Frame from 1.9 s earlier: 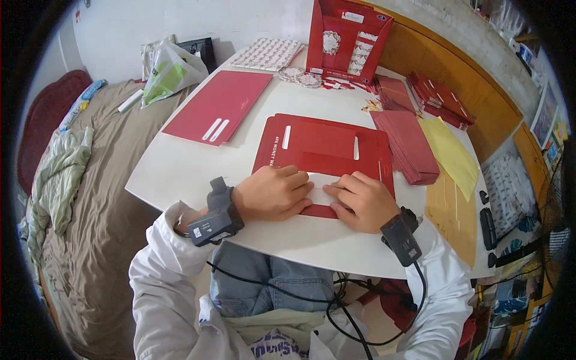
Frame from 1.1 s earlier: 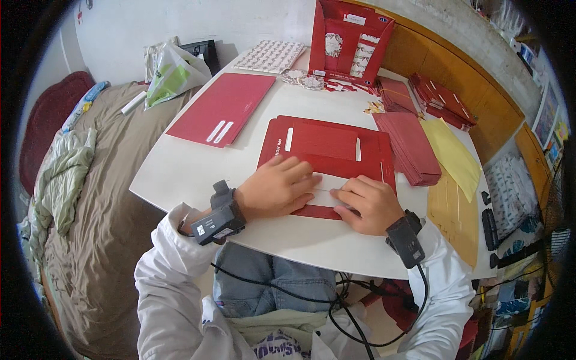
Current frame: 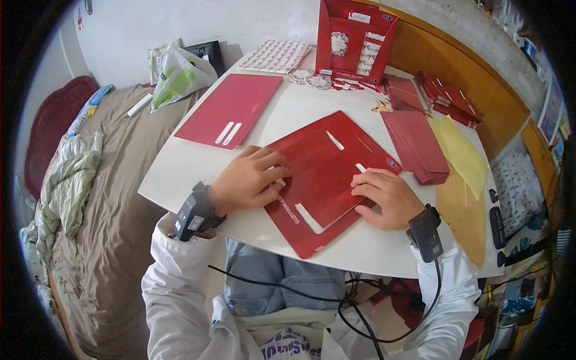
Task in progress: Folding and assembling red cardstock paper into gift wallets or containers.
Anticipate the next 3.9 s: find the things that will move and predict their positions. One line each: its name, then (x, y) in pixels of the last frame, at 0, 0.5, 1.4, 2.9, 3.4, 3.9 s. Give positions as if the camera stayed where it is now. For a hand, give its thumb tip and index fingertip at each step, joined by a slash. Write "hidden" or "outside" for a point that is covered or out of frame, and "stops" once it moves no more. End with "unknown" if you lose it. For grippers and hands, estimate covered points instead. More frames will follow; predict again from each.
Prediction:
red die-cut cardstock wallet display: (326, 178) (321, 169) (315, 178) (326, 143) (326, 144) (331, 148)
left hand: (275, 186)/(288, 173) (300, 231)/(311, 193) (322, 248)/(344, 204) (315, 180)/(319, 161) (318, 185)/(320, 166) (324, 195)/(335, 173)
right hand: (355, 209)/(355, 193) (366, 181)/(367, 157) (368, 185)/(372, 173) (351, 188)/(348, 169) (346, 188)/(348, 165) (348, 196)/(352, 179)

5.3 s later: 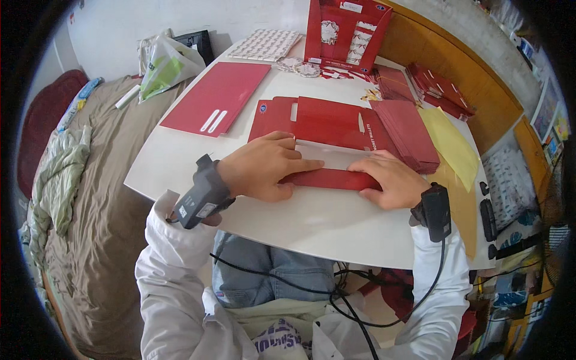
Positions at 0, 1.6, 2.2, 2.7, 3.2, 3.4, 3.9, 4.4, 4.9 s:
red die-cut cardstock wallet display: (322, 140) (321, 126) (324, 128) (324, 131) (323, 130) (324, 130) (325, 131) (326, 129) (323, 134)
left hand: (288, 190)/(321, 161) (314, 181)/(326, 160) (325, 183)/(335, 163) (325, 181)/(334, 160) (325, 181)/(332, 162) (325, 181)/(331, 162) (302, 177)/(312, 159) (306, 180)/(313, 162) (299, 183)/(306, 161)
right hand: (364, 195)/(351, 170) (346, 182)/(345, 163) (339, 182)/(343, 162) (338, 182)/(341, 169) (338, 183)/(338, 170) (338, 178)/(340, 167) (343, 178)/(348, 171) (345, 177)/(348, 170) (337, 183)/(336, 166)

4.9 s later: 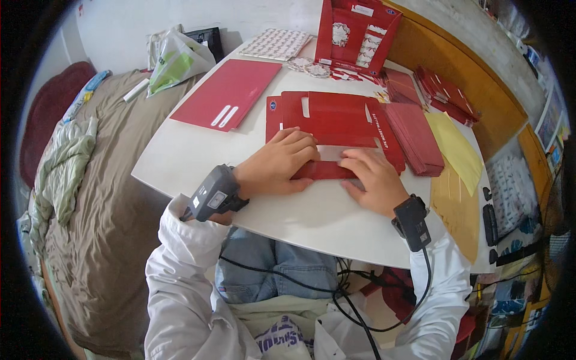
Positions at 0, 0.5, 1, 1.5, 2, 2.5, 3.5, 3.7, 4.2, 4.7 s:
red die-cut cardstock wallet display: (333, 133) (340, 139) (339, 133) (344, 133) (328, 125) (330, 127) (317, 124) (314, 123) (323, 122) (324, 128)
left hand: (307, 180)/(315, 159) (310, 189)/(334, 157) (314, 188)/(333, 162) (317, 179)/(325, 168) (298, 175)/(303, 165) (305, 171)/(311, 160) (332, 174)/(337, 164) (330, 175)/(335, 164) (317, 161)/(324, 144) (322, 177)/(326, 164)
right hand: (344, 182)/(344, 165) (339, 188)/(336, 171) (341, 184)/(339, 167) (345, 177)/(345, 169) (356, 168)/(355, 151) (358, 168)/(358, 164) (361, 171)/(361, 166) (359, 175)/(357, 162) (381, 160)/(383, 158) (359, 173)/(353, 163)

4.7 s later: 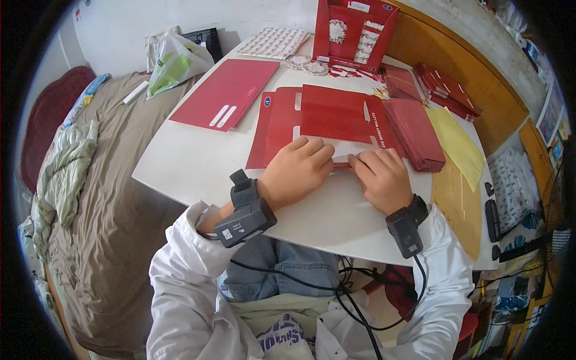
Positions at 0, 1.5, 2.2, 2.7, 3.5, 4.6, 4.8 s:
red die-cut cardstock wallet display: (322, 126) (328, 148) (335, 155) (315, 147) (320, 138) (323, 134) (323, 132)
left hand: (322, 175)/(325, 162) (262, 142)/(281, 124) (276, 170)/(294, 160) (292, 195)/(318, 169) (324, 194)/(333, 178) (307, 189)/(313, 177) (308, 189)/(317, 177)
right hand: (358, 170)/(353, 160) (389, 151)/(382, 138) (392, 147)/(381, 131) (380, 161)/(373, 150) (347, 197)/(345, 172) (353, 194)/(343, 178) (354, 195)/(343, 178)

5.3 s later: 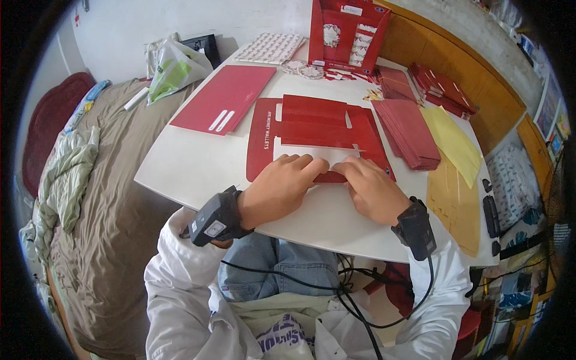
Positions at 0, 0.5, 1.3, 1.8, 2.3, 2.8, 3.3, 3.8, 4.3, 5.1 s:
red die-cut cardstock wallet display: (316, 136) (317, 139) (321, 137) (321, 117) (327, 113) (331, 112) (334, 111) (328, 110) (328, 113) (327, 116)
left hand: (309, 184)/(320, 169) (313, 186)/(319, 179) (279, 160)/(269, 141) (279, 144)/(261, 110) (277, 138)/(263, 115) (277, 139)/(269, 118) (270, 137)/(271, 126) (270, 127)/(243, 93) (276, 132)/(247, 90) (280, 132)/(252, 88)
right hand: (353, 188)/(337, 169) (351, 184)/(339, 175) (358, 183)/(348, 174) (353, 182)/(352, 180) stops

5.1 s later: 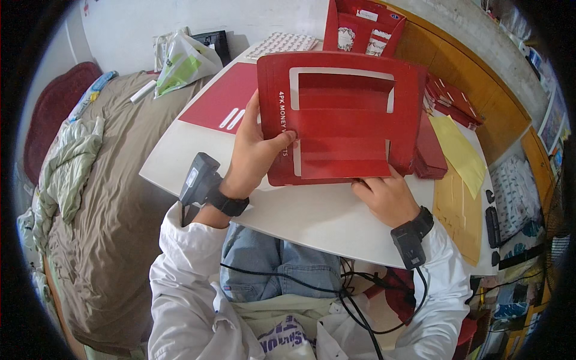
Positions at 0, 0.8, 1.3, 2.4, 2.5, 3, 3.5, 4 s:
red die-cut cardstock wallet display: (341, 121) (339, 135) (339, 137) (341, 144) (340, 144) (341, 139) (340, 142) (335, 134)
left hand: (293, 134)/(266, 87) (311, 184)/(318, 167) (312, 183)/(324, 167) (307, 183)/(318, 174) (305, 182)/(317, 172) (304, 180)/(312, 170) (298, 182)/(308, 167) (296, 175)/(304, 162)
right hand: (362, 191)/(360, 186) (364, 191)/(357, 186) (370, 190)/(357, 180) (363, 188)/(361, 181) (364, 189)/(361, 180) (359, 179)/(361, 174) (361, 184)/(359, 178) (373, 179)/(371, 171)

